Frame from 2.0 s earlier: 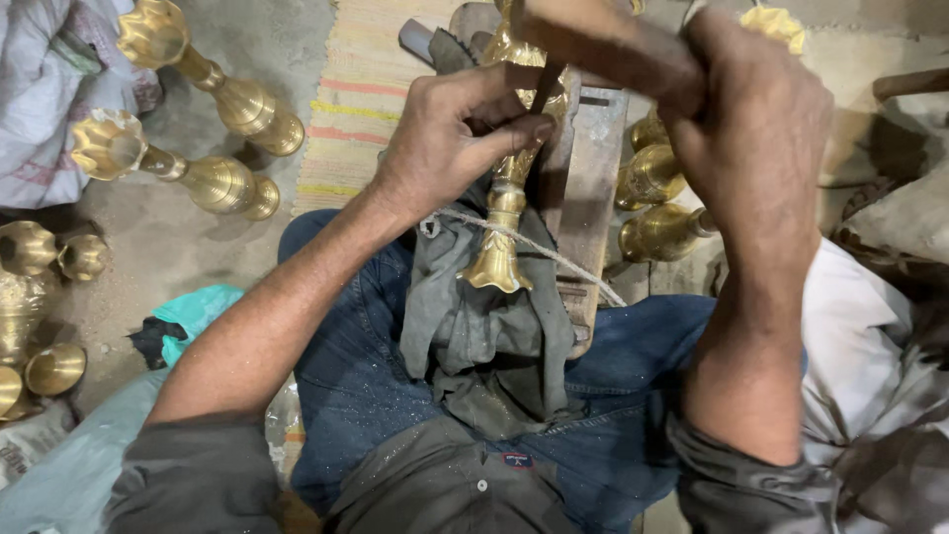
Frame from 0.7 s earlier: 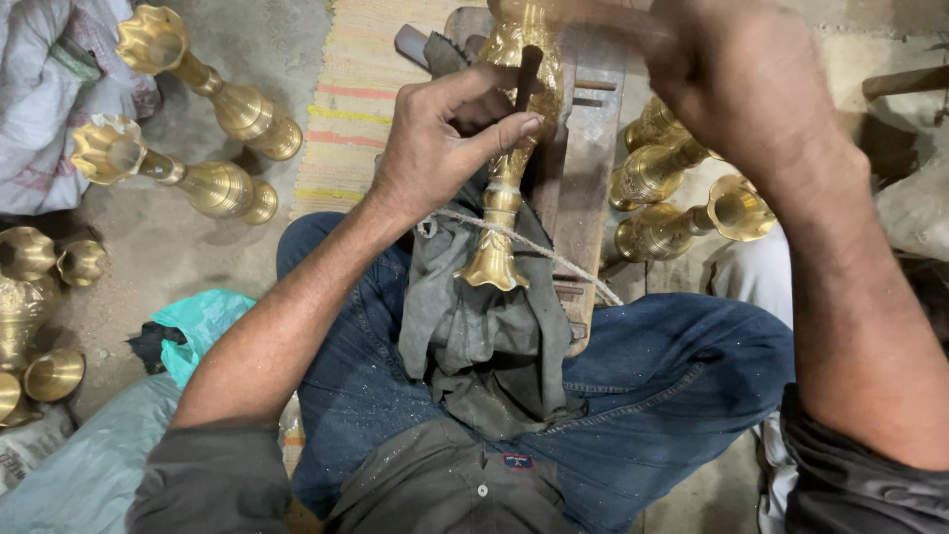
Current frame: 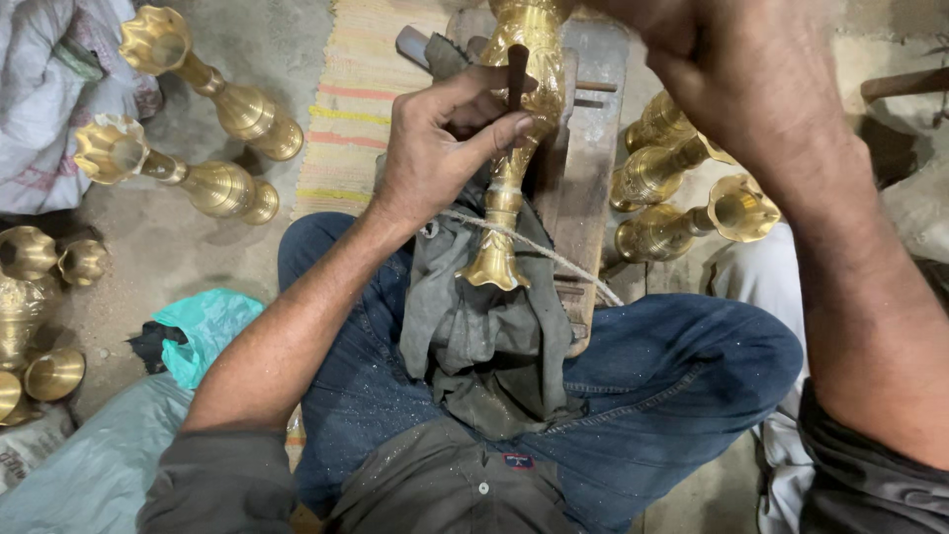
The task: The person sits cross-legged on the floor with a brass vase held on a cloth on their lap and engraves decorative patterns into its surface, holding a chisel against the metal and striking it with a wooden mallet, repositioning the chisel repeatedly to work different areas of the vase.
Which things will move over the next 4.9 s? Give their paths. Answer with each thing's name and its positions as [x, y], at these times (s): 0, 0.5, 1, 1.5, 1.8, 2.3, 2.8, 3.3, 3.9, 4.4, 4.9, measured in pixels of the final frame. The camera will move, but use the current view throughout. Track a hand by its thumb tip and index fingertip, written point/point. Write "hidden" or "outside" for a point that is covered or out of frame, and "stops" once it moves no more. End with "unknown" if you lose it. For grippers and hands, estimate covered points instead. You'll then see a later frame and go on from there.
wooden mallet block: [623, 7] [606, 5] [601, 18] [596, 31] [589, 16] [589, 23] [588, 31] [587, 24] [585, 14] [577, 17] [550, 2]
dark metal chisel: [516, 86] [505, 87] [500, 89] [500, 93] [498, 89] [496, 89] [497, 93] [496, 92] [496, 95] [467, 96] [348, 136]
left hand: [528, 123]/[521, 76] [527, 116]/[519, 70] [521, 114]/[516, 73] [525, 114]/[518, 70] [526, 110]/[521, 62] [527, 107]/[521, 57] [529, 109]/[520, 65] [525, 111]/[520, 67] [531, 105]/[525, 57] [500, 85]/[492, 58] [364, 91]/[347, 69]
right hand: [673, 49]/[685, 26] [664, 34]/[682, 36] [635, 37]/[658, 26] [646, 49]/[668, 44] [655, 45]/[673, 40] [646, 26]/[664, 13] [640, 36]/[657, 26] [634, 38]/[646, 14] [641, 45]/[661, 32] [605, 39]/outside [494, 103]/outside

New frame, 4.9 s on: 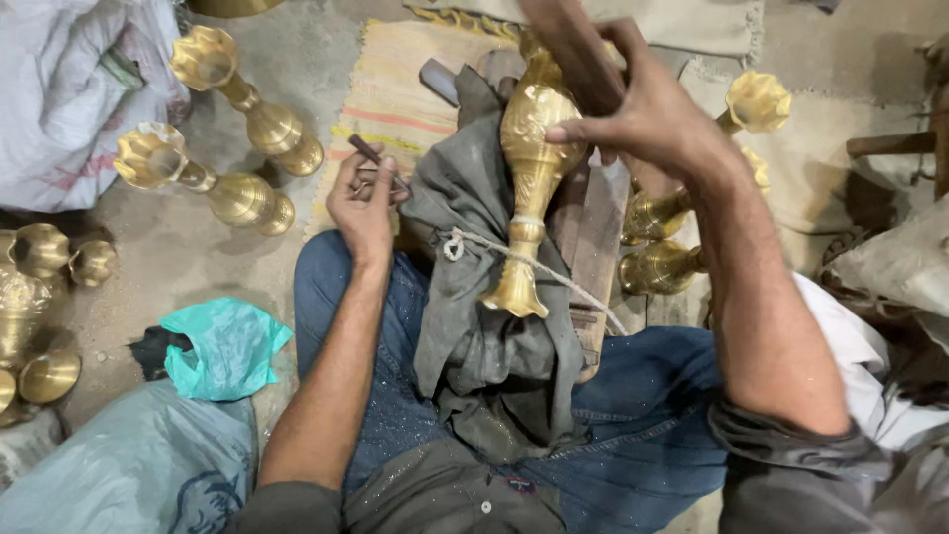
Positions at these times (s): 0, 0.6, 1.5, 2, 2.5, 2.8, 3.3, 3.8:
wooden mallet block: [581, 56] [638, 258] [580, 467] stops
dark metal chisel: [377, 160] [408, 204] [452, 338] [435, 303] [430, 298] [445, 299] [421, 280] [448, 222]
grey rope loop: [537, 266] [537, 266] [529, 340] [527, 329] [525, 317] [523, 309] [519, 284] [504, 283]
left hand: [397, 120]/[381, 99] [429, 182]/[437, 171] [498, 359]/[488, 344] [473, 317]/[466, 305] [478, 309]/[470, 286] [483, 319]/[472, 282] [450, 282]/[439, 258] [465, 234]/[467, 211]
right hand: [521, 140]/outside [616, 306]/[642, 241] [546, 341]/[554, 298] [560, 344]/[577, 329] [575, 328]/[591, 322] [577, 317]/[589, 309] [564, 325]/[569, 292] [534, 337]/[519, 299]

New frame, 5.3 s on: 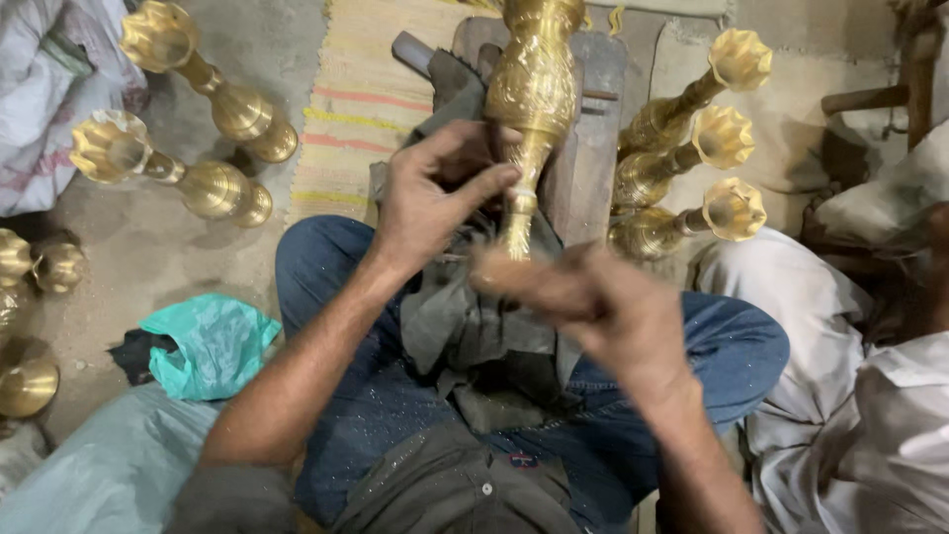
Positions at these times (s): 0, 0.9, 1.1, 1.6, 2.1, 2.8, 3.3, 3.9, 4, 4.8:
wooden mallet block: [560, 289] [538, 300] [538, 304] [621, 189] [622, 189] [653, 152] [629, 184] [631, 182] [651, 152] [649, 174]
dark metal chisel: [498, 151] [486, 160] [495, 157] [557, 166] [545, 184] [540, 184] [544, 190] [536, 185] [538, 183] [535, 165]
left hand: [507, 180]/[506, 138] [497, 185]/[497, 149] [510, 185]/[508, 148] [550, 204]/[549, 161] [547, 210]/[540, 166] [543, 216]/[534, 171] [546, 218]/[537, 175] [542, 216]/[527, 178] [541, 216]/[526, 179] [535, 194]/[528, 148]
right hand: [552, 315]/[563, 276] [538, 303]/[539, 274] [540, 316]/[546, 281] [616, 239]/[642, 177] [619, 235]/[637, 179] [632, 193]/[662, 157] [636, 217]/[660, 171] [643, 208]/[663, 177] [647, 204]/[665, 169] [643, 216]/[669, 188]

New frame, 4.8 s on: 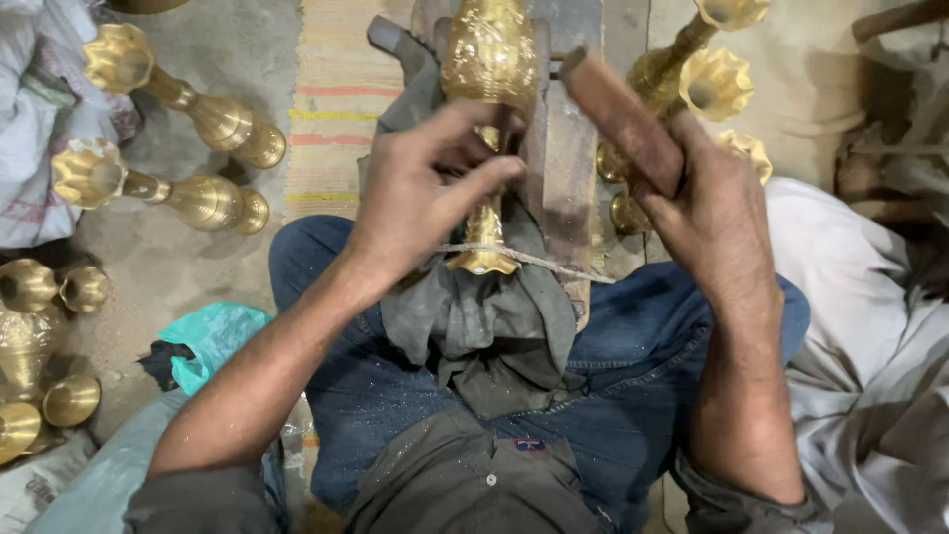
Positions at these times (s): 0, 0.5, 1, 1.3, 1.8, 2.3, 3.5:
wooden mallet block: [638, 133] [635, 130] [675, 136] [683, 147] [682, 166] [645, 188] [719, 161]
dark metal chisel: [507, 139] [533, 141] [557, 151] [554, 153] [556, 154] [560, 161] [560, 166]
left hand: [511, 171]/[499, 122] [537, 178]/[526, 132] [552, 186]/[549, 143] [551, 187]/[549, 146] [550, 189]/[552, 154] [550, 195]/[556, 159] [550, 201]/[559, 163]
right hand: [635, 181]/[661, 146] [633, 173]/[662, 139] [632, 186]/[667, 154] [640, 200]/[673, 180] [645, 213]/[670, 186] [632, 228]/[658, 190] [654, 211]/[679, 196]

